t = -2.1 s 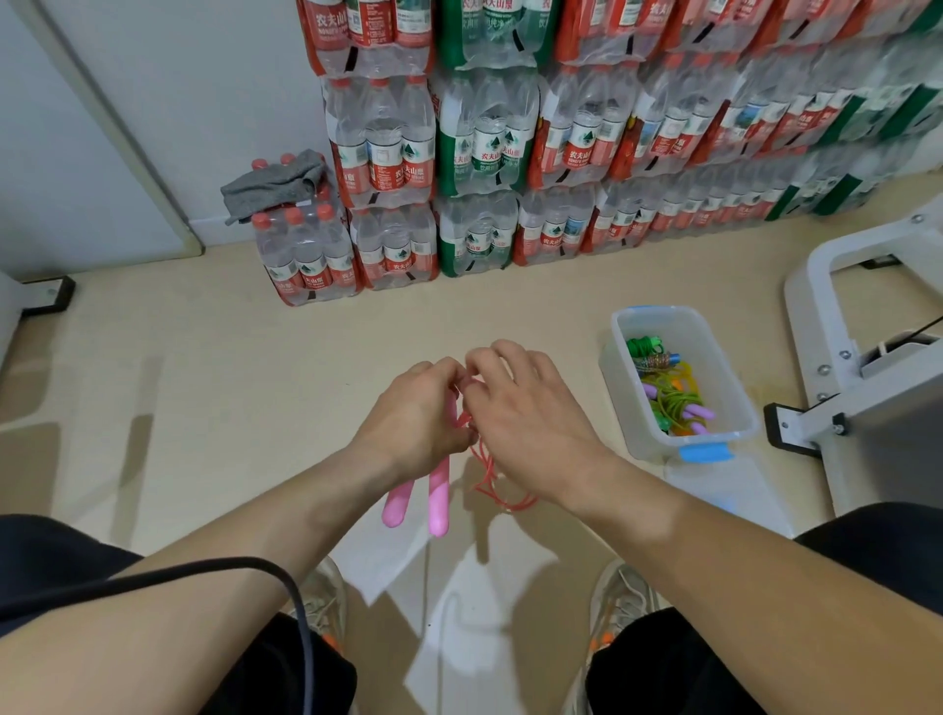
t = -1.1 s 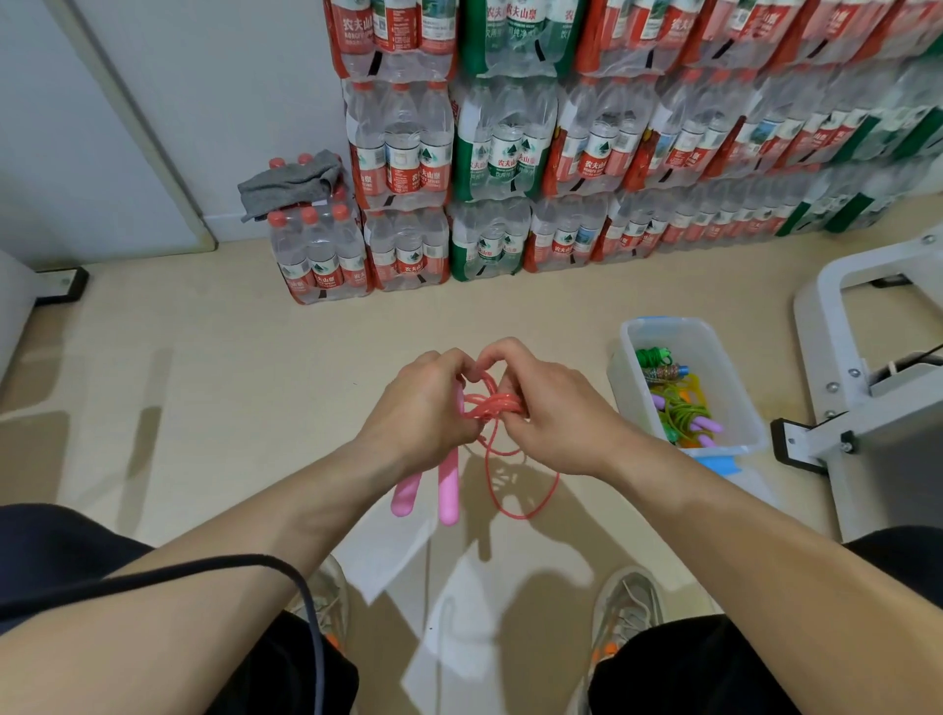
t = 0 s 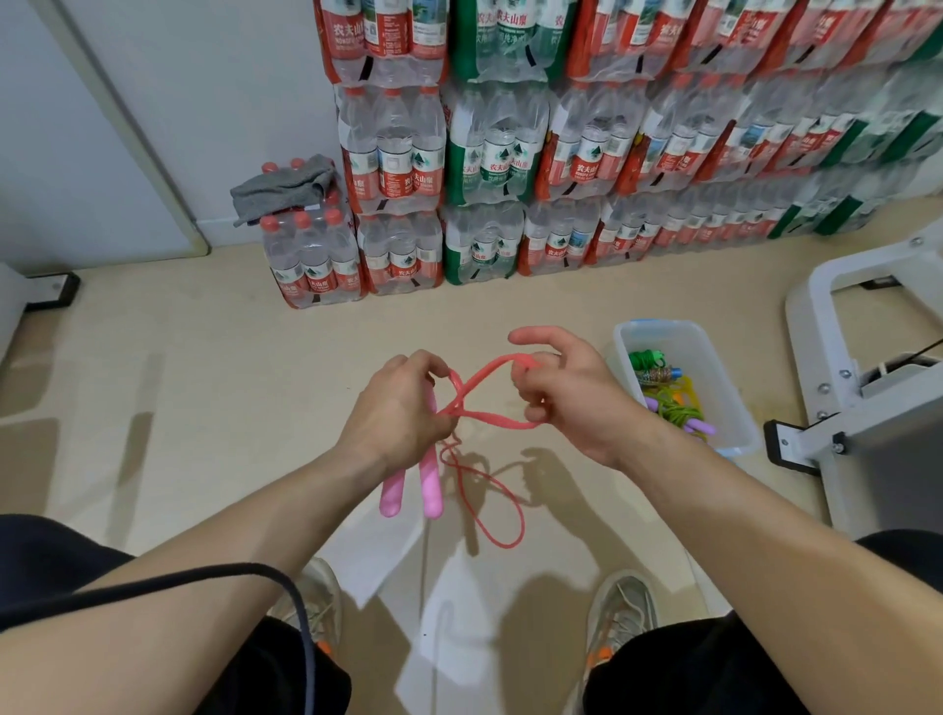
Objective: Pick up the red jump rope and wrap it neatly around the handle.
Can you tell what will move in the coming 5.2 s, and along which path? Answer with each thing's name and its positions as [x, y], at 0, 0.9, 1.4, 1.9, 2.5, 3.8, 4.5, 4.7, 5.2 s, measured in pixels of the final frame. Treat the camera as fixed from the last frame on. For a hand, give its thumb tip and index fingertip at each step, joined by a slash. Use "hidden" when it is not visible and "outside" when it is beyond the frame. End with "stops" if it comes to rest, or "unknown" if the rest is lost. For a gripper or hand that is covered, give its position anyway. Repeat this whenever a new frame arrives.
red jump rope with pink handles: [430, 454] [412, 465] [410, 448] [424, 453] [402, 445] [438, 452] [418, 402] [452, 420] [415, 419]
left hand: [456, 412]/[444, 369] [437, 432]/[435, 389] [435, 423]/[438, 374] [460, 425]/[490, 377] [426, 422]/[447, 370] [469, 411]/[492, 361] [425, 371]/[440, 317] [458, 387]/[479, 335] [415, 400]/[430, 347]
right hand: [517, 380]/[507, 341] [576, 332]/[572, 315] [550, 376]/[533, 364] [492, 448]/[481, 447] [528, 334]/[516, 369] [484, 402]/[523, 430] [565, 397]/[554, 386] [498, 387]/[473, 376] [536, 325]/[556, 368]

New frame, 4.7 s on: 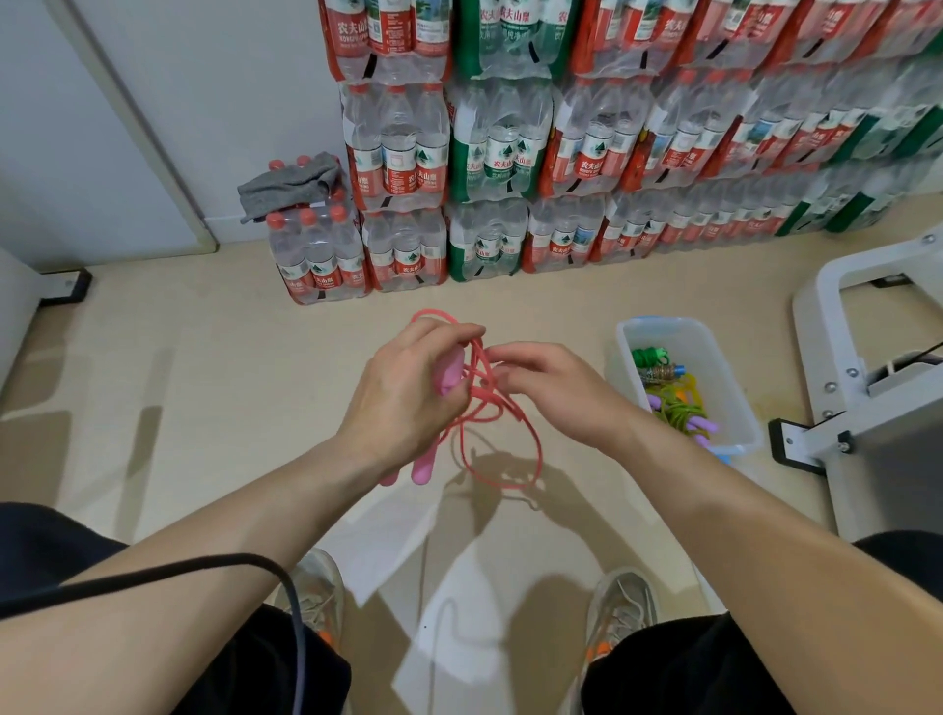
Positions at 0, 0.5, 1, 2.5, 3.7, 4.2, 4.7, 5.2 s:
red jump rope with pink handles: [449, 413] [414, 412] [456, 413] [464, 411] [459, 447] [469, 450] [499, 440] [495, 377]
left hand: [456, 380]/[477, 329] [415, 393]/[430, 342] [463, 390]/[481, 340] [464, 350]/[467, 317] [476, 379]/[447, 391] [486, 388]/[458, 402] [507, 382]/[506, 396] [468, 341]/[477, 344]
right hand: [496, 380]/[471, 369] [533, 319]/[553, 362] [511, 386]/[490, 391] [465, 365]/[471, 409] [456, 437]/[523, 449] [489, 398]/[518, 421] [532, 332]/[526, 369] [517, 394]/[506, 403]

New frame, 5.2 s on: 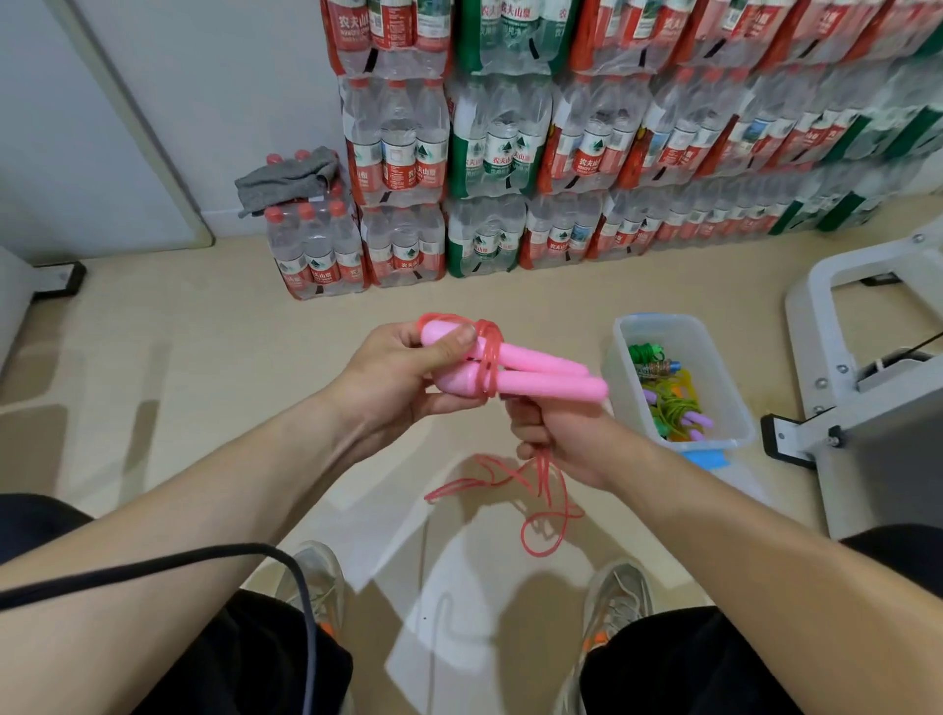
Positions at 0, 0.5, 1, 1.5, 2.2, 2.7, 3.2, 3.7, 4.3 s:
red jump rope with pink handles: [498, 370] [461, 355] [486, 377] [526, 398] [441, 320] [493, 386] [487, 331] [463, 346] [514, 378]
left hand: [473, 334]/[481, 338] [445, 335]/[442, 329] [471, 349]/[471, 353] [500, 376]/[519, 371] [417, 307]/[413, 299] [486, 377]/[478, 350] [448, 319]/[469, 308] [445, 338]/[435, 318] [481, 365]/[500, 346]
right hand: [519, 387]/[509, 396] [475, 409]/[496, 434] [514, 375]/[504, 373] [522, 365]/[551, 358] [459, 417]/[448, 395] [510, 366]/[518, 354] [511, 372]/[510, 418] [503, 366]/[500, 378] [538, 339]/[510, 371]

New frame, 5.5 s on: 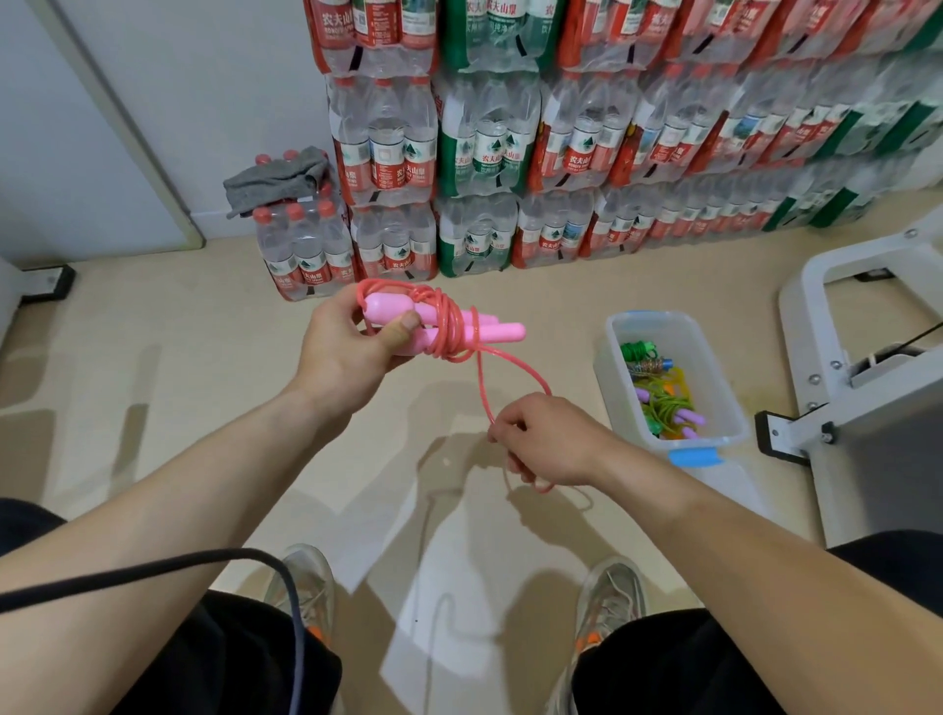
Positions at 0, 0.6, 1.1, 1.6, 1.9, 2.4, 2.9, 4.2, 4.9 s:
red jump rope with pink handles: [445, 327] [447, 324] [464, 329] [434, 306] [416, 311] [417, 322] [494, 381] [473, 338] [453, 361]
left hand: [416, 319]/[413, 301] [416, 314]/[419, 302] [424, 319]/[437, 317] [391, 301]/[411, 304] [375, 302]/[395, 308] [402, 313]/[379, 302] [458, 363]/[474, 347] [428, 325]/[446, 328] [436, 348]/[420, 324]
right hand: [500, 426]/[495, 450] [481, 390]/[533, 388] [499, 388]/[497, 357] [450, 411]/[443, 400] [466, 376]/[452, 401] [428, 408]/[455, 456] [522, 334]/[532, 354] [513, 360]/[491, 403] [485, 391]/[515, 423]

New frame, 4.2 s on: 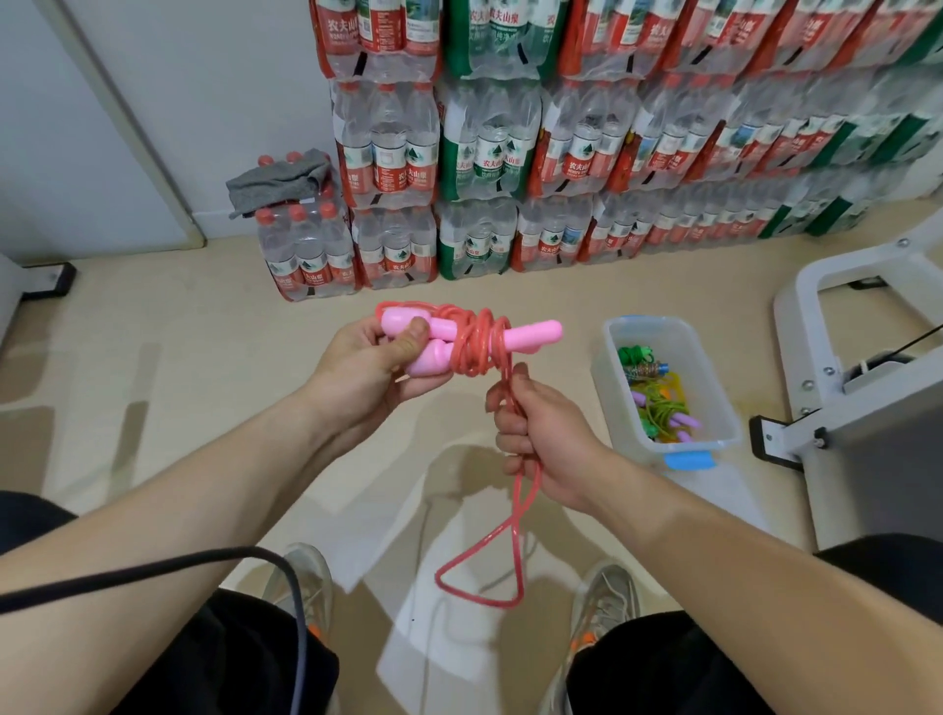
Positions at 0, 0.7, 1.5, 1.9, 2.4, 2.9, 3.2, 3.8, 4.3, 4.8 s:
red jump rope with pink handles: [473, 341] [453, 362] [483, 350] [469, 329] [462, 336] [476, 359] [473, 339] [444, 334] [438, 350] [452, 350]
left hand: [429, 327]/[447, 330] [436, 349]/[421, 326] [430, 331]/[457, 325] [422, 315]/[444, 320] [417, 315]/[433, 316] [429, 333]/[448, 329] [420, 316]/[445, 318] [393, 318]/[420, 331] [403, 327]/[404, 339] [418, 328]/[425, 341]
right hand: [511, 363]/[490, 404] [484, 392]/[513, 424] [522, 358]/[521, 350] [526, 351]/[520, 362] [532, 354]/[538, 372] [519, 337]/[551, 367] [521, 314]/[562, 338] [492, 354]/[487, 370] [487, 405]/[486, 420] [474, 419]/[467, 418]

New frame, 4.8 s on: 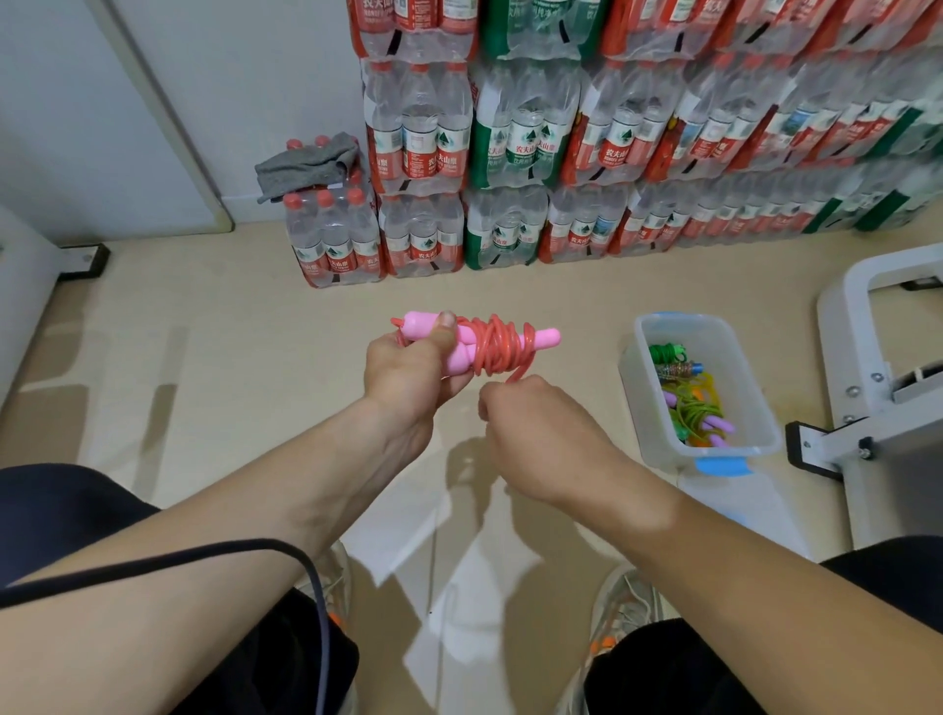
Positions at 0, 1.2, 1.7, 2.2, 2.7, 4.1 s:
red jump rope with pink handles: [485, 345] [485, 362] [477, 379] [501, 381] [506, 381] [491, 388]
left hand: [450, 321]/[456, 335] [475, 333]/[480, 344] [490, 317]/[471, 334] [491, 332]/[475, 325] [498, 335]/[491, 322] [468, 316]/[492, 337]
right hand: [507, 419]/[499, 417] [450, 435]/[474, 447] [483, 338]/[479, 382] [530, 326]/[512, 324] [539, 300]/[525, 367] [489, 327]/[506, 359]

